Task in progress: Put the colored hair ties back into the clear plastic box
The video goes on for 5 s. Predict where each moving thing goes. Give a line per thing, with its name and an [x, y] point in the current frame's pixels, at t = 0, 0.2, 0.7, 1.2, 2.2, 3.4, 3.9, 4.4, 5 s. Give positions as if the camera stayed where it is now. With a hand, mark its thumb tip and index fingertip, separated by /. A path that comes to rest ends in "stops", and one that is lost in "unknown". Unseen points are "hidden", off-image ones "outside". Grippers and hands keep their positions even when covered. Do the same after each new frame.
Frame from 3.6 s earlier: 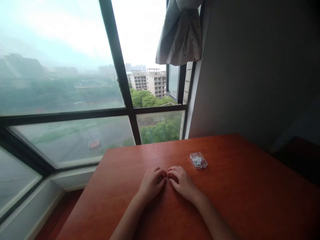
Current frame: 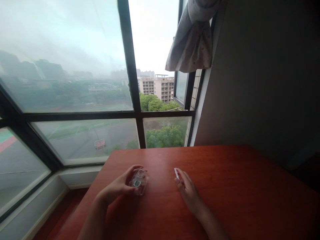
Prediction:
clear plastic box: [139, 181] [124, 179] [123, 180] [125, 175] [136, 166] stops
clear plastic lid: [177, 175] [176, 177] [176, 178] [179, 188] [175, 184] [154, 167] stops
bunch of colored hair ties: [138, 183] [137, 185] [133, 189] stops
left hand: [140, 190]/[144, 169] [124, 193]/[131, 169] [122, 192]/[133, 168] [130, 175]/[128, 163] [138, 167]/[130, 159] [151, 179]/[150, 182] [176, 192]/[178, 189] [174, 192]/[176, 190] [174, 191]/[176, 190]
right hand: [177, 180]/[175, 170] [175, 181]/[174, 171] [174, 183]/[173, 171] [178, 182]/[173, 174] [176, 182]/[175, 180] [171, 193]/[167, 186] [178, 186]/[176, 191] stops

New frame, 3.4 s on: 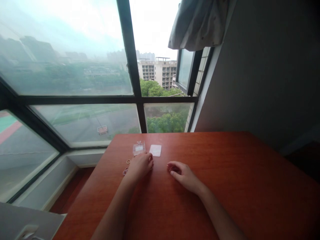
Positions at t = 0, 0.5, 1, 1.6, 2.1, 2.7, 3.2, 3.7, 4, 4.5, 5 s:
left hand: [152, 160]/[151, 163] [175, 171]/[177, 168] stops
right hand: [171, 172]/[167, 166] [177, 167]/[175, 170] stops

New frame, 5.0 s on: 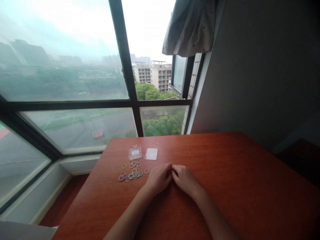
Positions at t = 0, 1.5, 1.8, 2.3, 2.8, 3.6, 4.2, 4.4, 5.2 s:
clear plastic box: [135, 153] [135, 153] [135, 153] [144, 152] [165, 156] [161, 161] [158, 161] stops
clear plastic lid: [151, 153] [151, 153] [151, 153] [156, 153] [177, 155] [172, 158] stops
bunch of colored hair ties: [132, 173] [132, 173] [132, 173] [138, 175] [145, 177] [155, 181] [156, 185] [155, 186] [164, 182]
left hand: [169, 174]/[172, 172] [168, 172]/[172, 169] [133, 151]/[133, 150] [140, 156]/[141, 156] [162, 165]/[163, 161] [154, 163]/[155, 159] [153, 182]/[156, 180] [152, 189]/[156, 180] [159, 181]/[163, 178]
right hand: [173, 170]/[170, 174] [173, 170]/[170, 174] [172, 170]/[169, 172] [170, 171]/[167, 167] [176, 166]/[176, 158] [175, 170]/[170, 164] [171, 172]/[166, 168] [166, 178]/[162, 172] [168, 176]/[166, 176]

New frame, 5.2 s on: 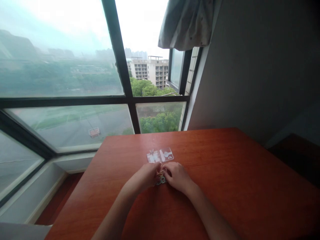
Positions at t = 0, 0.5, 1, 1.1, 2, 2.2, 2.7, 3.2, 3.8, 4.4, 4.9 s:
bunch of colored hair ties: [161, 178] [159, 177] [159, 177] [159, 177] [162, 178] [162, 179] [162, 181] [164, 186] stops
left hand: [156, 177]/[159, 175] [152, 165]/[154, 165] [151, 164]/[152, 168] [151, 164]/[152, 168] [155, 181]/[155, 178] [155, 181]/[155, 179] [153, 180]/[156, 176] [158, 184]/[160, 184] [154, 180]/[158, 179] [160, 193]/[158, 179] [162, 197]/[165, 177]
right hand: [165, 172]/[162, 172] [167, 167]/[163, 165] [171, 165]/[168, 162] [171, 165]/[168, 165] [167, 174]/[164, 171] [167, 174]/[163, 172] [168, 173]/[164, 173] [168, 177]/[164, 178] [175, 175]/[172, 176] [170, 177]/[169, 177] [171, 194]/[165, 180]

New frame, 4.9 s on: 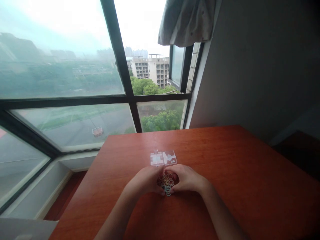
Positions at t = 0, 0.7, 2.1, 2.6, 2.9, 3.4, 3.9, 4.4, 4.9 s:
pink hair tie: hidden hidden hidden [167, 171] [166, 166] [165, 165] [151, 156] hidden hidden
left hand: [164, 195]/[167, 176] [155, 164]/[158, 161] [146, 157]/[147, 157] [149, 157]/[150, 156] [161, 164]/[162, 165] [161, 166]/[163, 167] [152, 156]/[152, 157] [150, 156]/[150, 157] [149, 155]/[148, 158]
right hand: [173, 192]/[167, 178] [174, 173]/[172, 174] [170, 173]/[169, 173] [169, 172]/[170, 173] [168, 168]/[169, 170] [168, 166]/[169, 167] [169, 167]/[169, 168] [172, 171]/[171, 172] [170, 173]/[171, 173]

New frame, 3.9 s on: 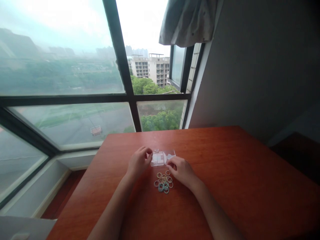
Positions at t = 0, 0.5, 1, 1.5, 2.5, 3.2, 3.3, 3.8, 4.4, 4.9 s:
pink hair tie: [168, 173] [168, 173] [168, 173] [168, 171] [166, 162] hidden hidden hidden hidden hidden
left hand: [151, 155]/[152, 156] [149, 155]/[149, 156] [148, 154]/[147, 157] [152, 154]/[152, 155] [162, 163]/[164, 164] [149, 154]/[151, 154] [149, 153]/[150, 153] [149, 153]/[150, 154] [152, 154]/[154, 154] [153, 155]/[155, 155]
right hand: [168, 166]/[168, 167] [171, 170]/[170, 171] [169, 173]/[170, 172] [170, 171]/[170, 172] [171, 163]/[170, 165] [171, 176]/[171, 176] [171, 180]/[171, 178] [171, 182]/[172, 179] [172, 185]/[170, 183] [171, 177]/[170, 177]

